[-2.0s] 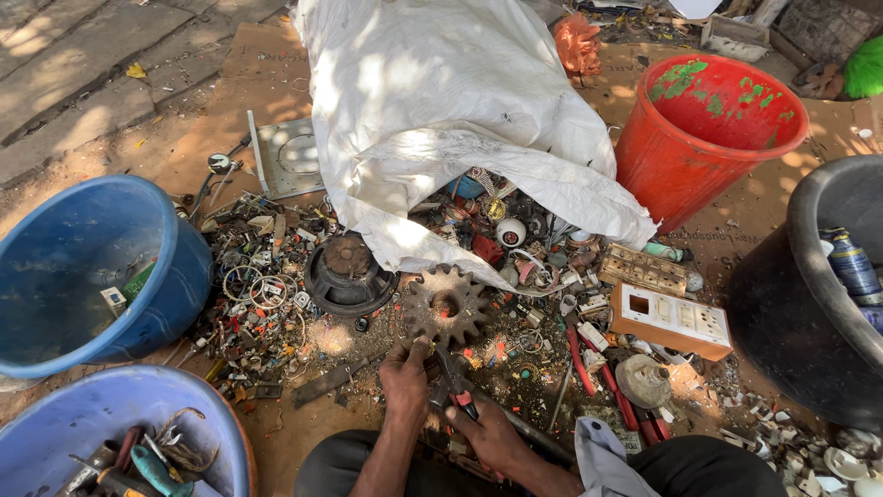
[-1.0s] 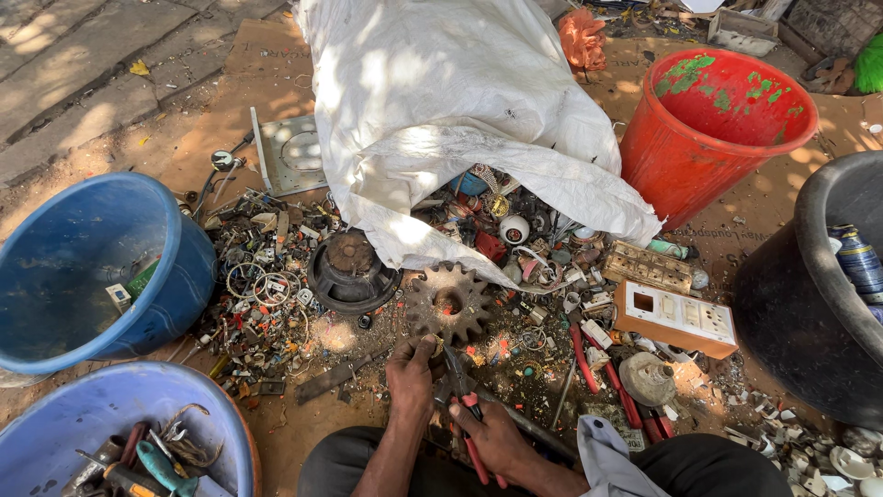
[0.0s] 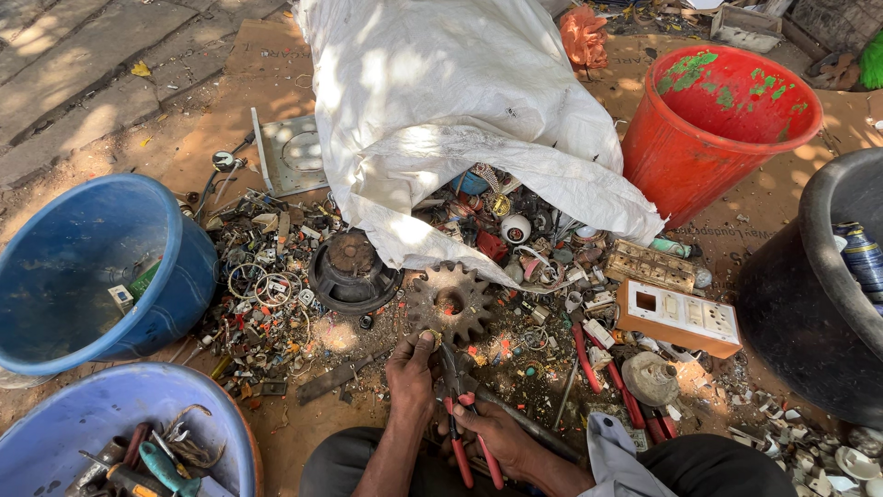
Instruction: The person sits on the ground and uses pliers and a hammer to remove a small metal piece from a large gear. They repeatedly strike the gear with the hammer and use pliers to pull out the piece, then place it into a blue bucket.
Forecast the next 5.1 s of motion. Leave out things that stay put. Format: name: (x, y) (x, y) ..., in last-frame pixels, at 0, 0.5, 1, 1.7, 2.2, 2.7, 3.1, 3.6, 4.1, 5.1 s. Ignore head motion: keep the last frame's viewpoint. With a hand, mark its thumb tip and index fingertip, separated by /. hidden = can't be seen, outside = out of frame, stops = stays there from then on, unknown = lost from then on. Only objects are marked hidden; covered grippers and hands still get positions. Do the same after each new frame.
red and black handled pliers: (459, 400) (464, 402) (463, 401) (470, 395) (447, 445) (448, 439) (451, 445) (460, 440) stops
small brass fitting: (435, 340) (435, 341) (438, 343) (428, 345) (342, 288) (336, 279) (338, 280) (514, 286) (815, 297) hidden
left hand: (427, 335)/(432, 337) (426, 333)/(430, 336) (431, 338)/(436, 340) (426, 337)/(426, 332) (342, 286)/(347, 283) (340, 282)/(336, 277) (342, 285)/(331, 277) (450, 380)/(435, 341) (447, 396)/(438, 380) (480, 371)/(485, 357)
right hand: (457, 405)/(444, 411) (458, 405)/(449, 411) (459, 409)/(450, 408) (455, 405)/(466, 421) (443, 457)/(444, 438) (451, 457)/(456, 442) (454, 458)/(461, 441) (471, 404)/(473, 371) (750, 317)/(756, 306) (517, 363)/(511, 371)

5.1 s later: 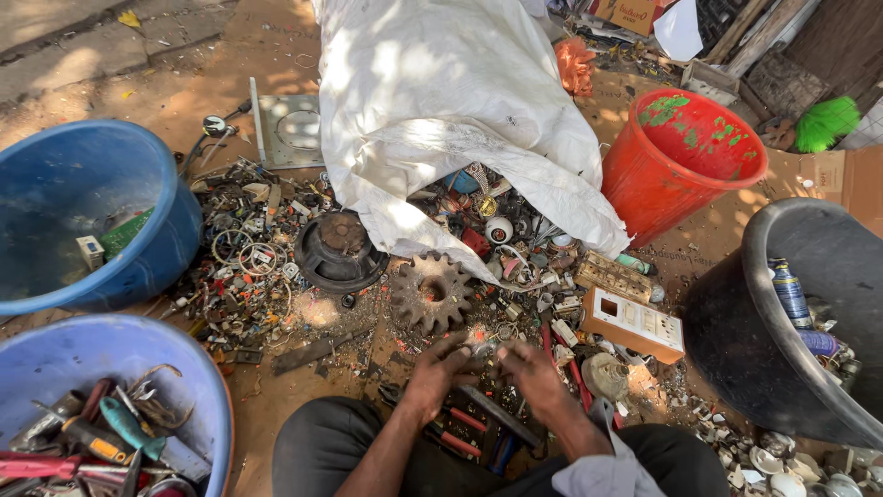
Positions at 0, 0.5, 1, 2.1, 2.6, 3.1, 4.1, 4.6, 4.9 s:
metal hammer: (491, 407) (491, 407) (491, 407) (491, 407) (462, 388) (473, 389) (473, 389) (468, 385) (468, 381)
small silvery metal part: (481, 353) (479, 382) (471, 368) (469, 360) (409, 330) (457, 350) (464, 352) (351, 254) (320, 249)
left hand: (465, 353)/(469, 341) (474, 376)/(476, 357) (465, 360)/(463, 346) (465, 355)/(468, 349) (399, 328)/(406, 313) (451, 347)/(454, 338) (458, 351)/(462, 344) (357, 269)/(354, 261) (323, 253)/(319, 244)
right hand: (500, 350)/(493, 357) (489, 386)/(487, 373) (477, 379)/(474, 373) (475, 369)/(470, 364) (477, 399)/(464, 385) (469, 373)/(474, 344) (470, 361)/(476, 342) (459, 409)/(466, 382) (459, 409)/(468, 378)

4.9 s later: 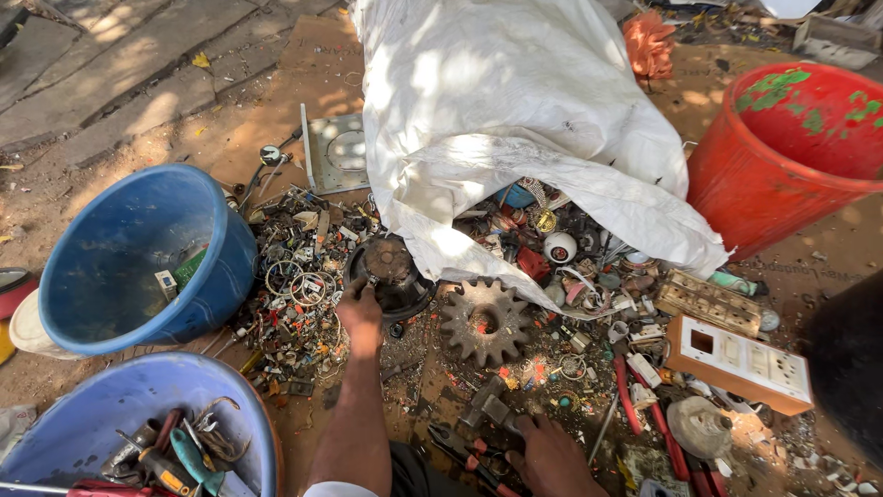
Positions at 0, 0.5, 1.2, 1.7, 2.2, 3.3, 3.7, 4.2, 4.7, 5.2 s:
red and black handled pliers: (477, 457) (477, 457) (477, 457) (507, 437) (481, 445) (479, 438) (478, 441) (490, 432) (482, 436) (502, 421)
metal hammer: (521, 428) (522, 422) (543, 426) (556, 435) stops
small silvery metal part: (367, 280) (365, 282) (468, 405) (443, 385) (443, 376) (441, 372) (440, 372) (440, 379) stops
left hand: (370, 285)/(366, 275) (366, 288)/(365, 278) (467, 405)/(467, 389) (436, 377)/(441, 370) (436, 372)/(444, 362) (435, 368)/(440, 359) (438, 368)/(439, 360) (436, 371)/(440, 370) stops
right hand: (512, 460)/(522, 424) (514, 451)/(524, 414) (522, 437)/(516, 407) (512, 468)/(509, 456) (505, 489)/(490, 477) (489, 481)/(476, 462) (486, 481)/(483, 465) (496, 475)/(502, 444) (488, 478)/(477, 446) (501, 457)/(512, 438)

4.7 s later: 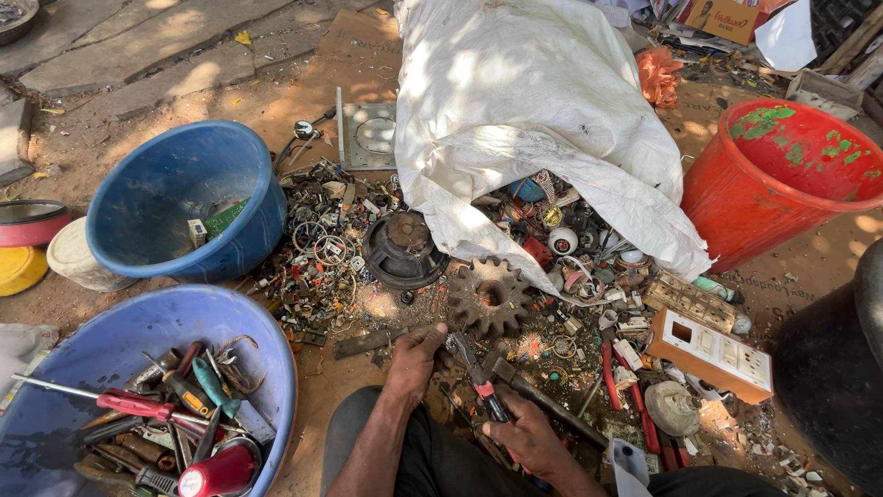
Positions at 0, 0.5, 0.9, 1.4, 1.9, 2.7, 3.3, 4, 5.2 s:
red and black handled pliers: (486, 391) (504, 382) (489, 391) (484, 389) (486, 395) (488, 392) (484, 392) (483, 401) (486, 394)
left hand: (441, 328)/(452, 335) (443, 329)/(453, 337) (442, 328)/(446, 315) (454, 340)/(458, 327) (451, 337)/(451, 324) (436, 327)/(439, 333) (450, 334)/(452, 339) (442, 330)/(436, 358) (453, 331)/(444, 362)
right hand: (488, 427)/(479, 401) (499, 415)/(511, 398) (498, 428)/(488, 406) (491, 427)/(486, 419) (487, 429)/(496, 428) (497, 431)/(481, 402) (491, 429)/(483, 409) (495, 440)/(484, 424) (505, 437)/(484, 400)

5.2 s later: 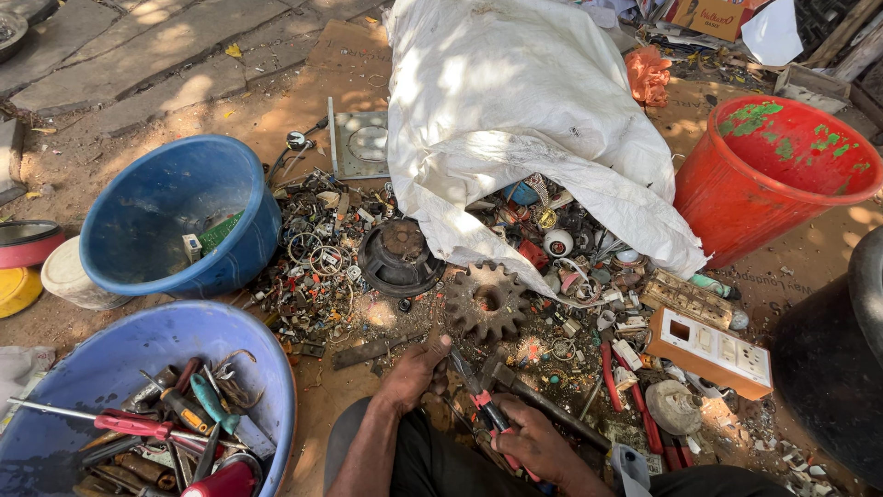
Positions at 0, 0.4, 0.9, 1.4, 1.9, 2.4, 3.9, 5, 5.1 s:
red and black handled pliers: (483, 399) (494, 394) (494, 393) (492, 417) (490, 445) stops
metal hammer: (548, 406) (548, 406) (548, 406) (548, 406) (548, 406) (533, 396) (527, 416) stops
small brass and copper component: hidden hidden hidden hidden hidden hidden (495, 375) (484, 366) (479, 362)
left hand: (449, 337)/(441, 368) (445, 337)/(451, 365) (413, 334)/(420, 323) (478, 362)/(486, 370) (440, 372)/(441, 368) (464, 360)/(459, 349) (493, 371)/(495, 365) (481, 368)/(487, 352) (474, 364)/(481, 349)
right hand: (503, 442)/(481, 405) (514, 432)/(487, 404) (512, 437)/(513, 428) (526, 388)/(509, 399) (663, 396)/(652, 377) (558, 389)/(555, 367) (503, 389)/(499, 378) (507, 434)/(504, 399) (509, 449)/(504, 431)

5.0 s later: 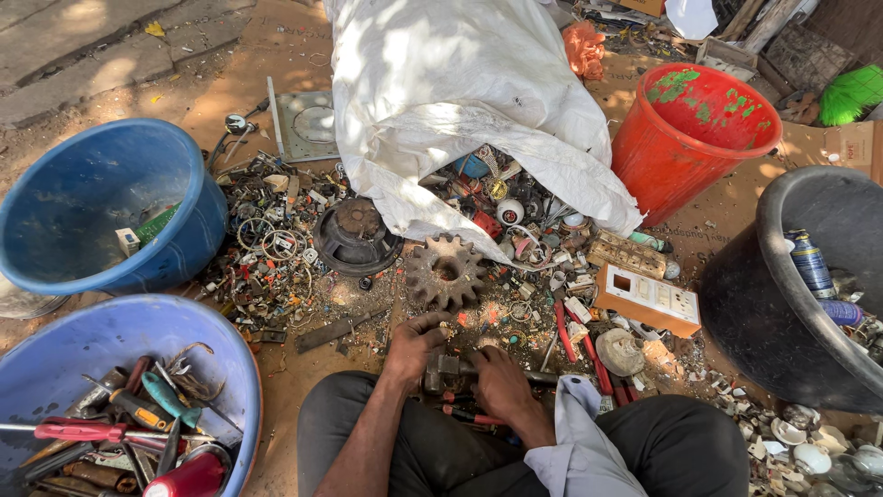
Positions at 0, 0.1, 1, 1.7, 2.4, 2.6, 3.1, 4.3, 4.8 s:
red and black handled pliers: (462, 410) (457, 404) (469, 370) (459, 373) (460, 372) (458, 370) (442, 415) (451, 372) (448, 372)
small brass and copper component: (447, 330) (441, 326) (411, 313) (422, 320) (423, 323) (420, 322) hidden (420, 318) (413, 317)
left hand: (444, 332)/(448, 317) (437, 329)/(442, 314) (411, 313)/(414, 301) (422, 320)/(423, 309) (422, 320)/(421, 312) (418, 320)/(419, 310) (347, 309)/(349, 297) (413, 312)/(415, 306) (411, 315)/(412, 309)
right hand: (473, 391)/(468, 359) (475, 404)/(469, 388) (480, 410)/(462, 382) (466, 410)/(463, 395) (468, 406)/(468, 391) (461, 403)/(471, 398) (445, 439)/(436, 407) (452, 407)/(446, 375) (455, 408)/(456, 400)

